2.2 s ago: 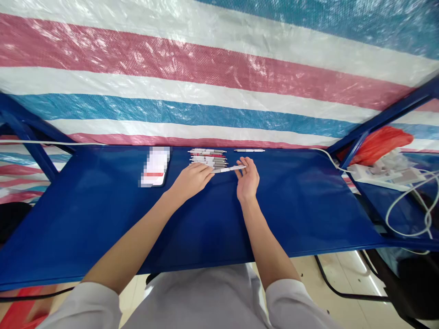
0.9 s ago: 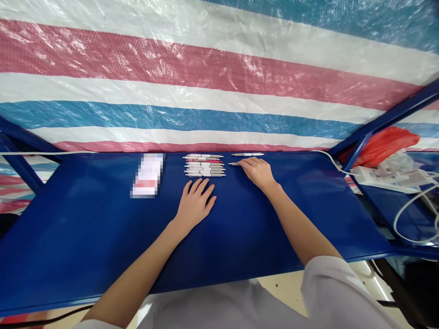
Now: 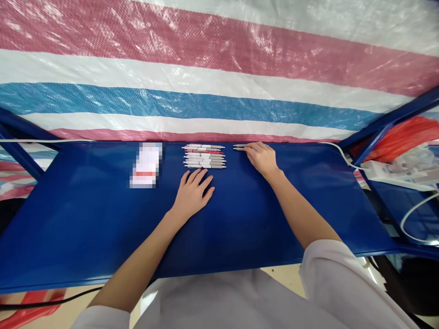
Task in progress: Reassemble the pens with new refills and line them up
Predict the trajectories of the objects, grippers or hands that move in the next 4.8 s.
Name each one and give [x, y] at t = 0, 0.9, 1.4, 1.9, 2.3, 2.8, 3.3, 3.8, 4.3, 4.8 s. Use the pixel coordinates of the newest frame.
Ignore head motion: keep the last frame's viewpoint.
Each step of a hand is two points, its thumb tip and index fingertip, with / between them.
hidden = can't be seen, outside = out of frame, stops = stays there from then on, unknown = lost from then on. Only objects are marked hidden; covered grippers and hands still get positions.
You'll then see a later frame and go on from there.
white pen barrel: [197, 166] [197, 166] [197, 166] [204, 167] [210, 168] [210, 168] [207, 186] [211, 172] [212, 173] [207, 181]
left hand: [212, 187]/[213, 178] [211, 188]/[213, 178] [204, 191]/[206, 180] [204, 172]/[208, 165] [206, 172]/[209, 167] [206, 170]/[209, 169] [214, 180]/[217, 179] [214, 177]/[215, 172] [213, 177]/[214, 174] [213, 179]/[214, 180]
right hand: [248, 150]/[242, 150] [238, 163]/[231, 159] [218, 187]/[214, 179] [218, 187]/[215, 179] [218, 187]/[215, 179] [220, 184]/[217, 174] [224, 164]/[225, 161] [223, 157]/[223, 155] [219, 157]/[223, 157] [219, 158]/[223, 161]

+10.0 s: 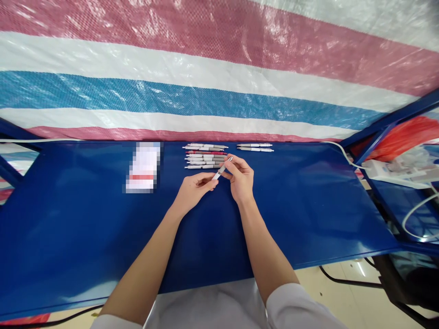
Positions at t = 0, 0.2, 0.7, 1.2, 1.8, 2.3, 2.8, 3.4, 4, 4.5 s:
white pen barrel: [215, 178] [215, 178] [215, 179] [211, 193] [210, 195] [207, 189] [201, 184] [204, 185] [199, 180] [207, 179]
grey pen grip with tip: [224, 166] [224, 166] [224, 167] [226, 167] [231, 163] [232, 160] [217, 170] [217, 171] [220, 173] [223, 175]
black pen refill: hidden hidden hidden [221, 179] [221, 181] [211, 169] [203, 165] [206, 166] [202, 160] [217, 169]
left hand: [219, 182]/[218, 177] [219, 182]/[218, 176] [220, 183]/[219, 177] [220, 186]/[222, 187] [220, 187]/[221, 183] [211, 182]/[213, 176] [204, 178]/[205, 170] [207, 179]/[207, 171] [203, 173]/[202, 163] [212, 179]/[213, 171]
right hand: [226, 162]/[228, 157] [226, 162]/[228, 155] [225, 163]/[228, 157] [229, 161]/[231, 155] [236, 159]/[239, 151] [234, 157]/[234, 150] [221, 173]/[214, 176] [222, 169]/[214, 171] [219, 169]/[218, 161] [222, 166]/[221, 161]

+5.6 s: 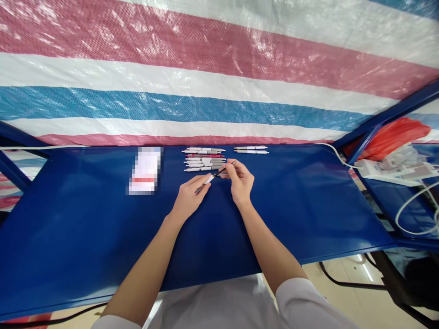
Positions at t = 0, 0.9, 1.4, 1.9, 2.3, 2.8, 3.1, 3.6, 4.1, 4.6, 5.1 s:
white pen barrel: [206, 182] [199, 177] [201, 178] [201, 180] [200, 180] [201, 178] [201, 177] [202, 181] [196, 177] stops
black pen refill: [219, 173] [219, 179] [219, 179] [218, 181] [216, 182] [215, 181] [216, 180] [215, 178] [213, 179] [219, 177] [218, 179]
left hand: [211, 184]/[214, 175] [201, 172]/[200, 168] [203, 175]/[201, 170] [204, 177]/[201, 171] [203, 177]/[201, 170] [206, 179]/[202, 171] [207, 181]/[203, 174] [206, 181]/[204, 179] [199, 174]/[193, 167] stops
right hand: [229, 163]/[226, 161] [225, 165]/[222, 160] [224, 166]/[221, 161] [222, 169]/[219, 163] [219, 170]/[217, 164] [217, 171]/[215, 166] [218, 172]/[216, 167] [219, 168]/[217, 164] [218, 169]/[214, 163] [216, 177]/[213, 173] [216, 177]/[213, 173]

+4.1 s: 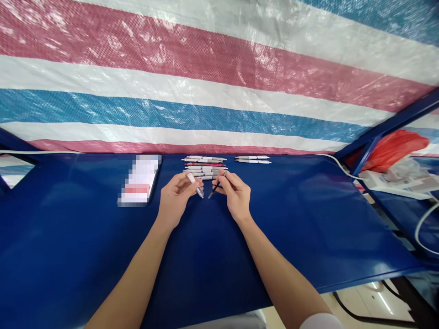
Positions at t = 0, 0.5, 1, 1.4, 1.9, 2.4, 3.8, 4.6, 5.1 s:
black pen refill: [215, 188] [222, 186] [221, 188] [222, 187] [219, 187] [221, 177] [207, 173] [204, 173] [203, 173]
left hand: [201, 182]/[194, 175] [200, 182]/[193, 174] [202, 184]/[196, 175] [198, 182]/[194, 174] [198, 183]/[194, 174] [207, 191]/[209, 181] [202, 188]/[201, 179] stops
right hand: [221, 177]/[216, 172] [219, 186]/[215, 181] [219, 186]/[216, 182] [230, 173]/[227, 168] [227, 174]/[224, 170] [236, 163]/[234, 156] [216, 178]/[213, 171] [221, 186]/[210, 182] [216, 182]/[218, 173]

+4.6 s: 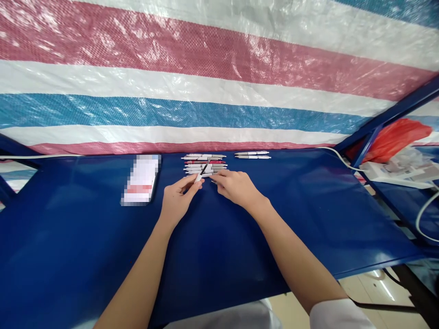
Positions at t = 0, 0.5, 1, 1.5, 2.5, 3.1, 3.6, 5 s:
white pen barrel: [196, 181] [196, 181] [198, 183] [200, 183] [209, 181] [214, 186] [216, 188] [215, 191]
grey pen grip with tip: [215, 181] [217, 179] [230, 160] [229, 162] [226, 171] [227, 173] [228, 176] [226, 179]
black pen refill: [204, 170] [203, 169] [207, 175] [211, 175] hidden hidden hidden hidden
left hand: [201, 182]/[200, 174] [202, 182]/[199, 175] [203, 185]/[204, 178] [203, 186]/[205, 178] [213, 182]/[218, 175] [216, 187]/[219, 181] [219, 191]/[221, 185] [219, 194]/[222, 188]
right hand: [221, 183]/[210, 179] [216, 178]/[218, 170] [233, 157]/[240, 153] [232, 159]/[241, 158] [229, 166]/[234, 168] [229, 167]/[230, 167] [230, 168]/[238, 174] [228, 171]/[232, 172]

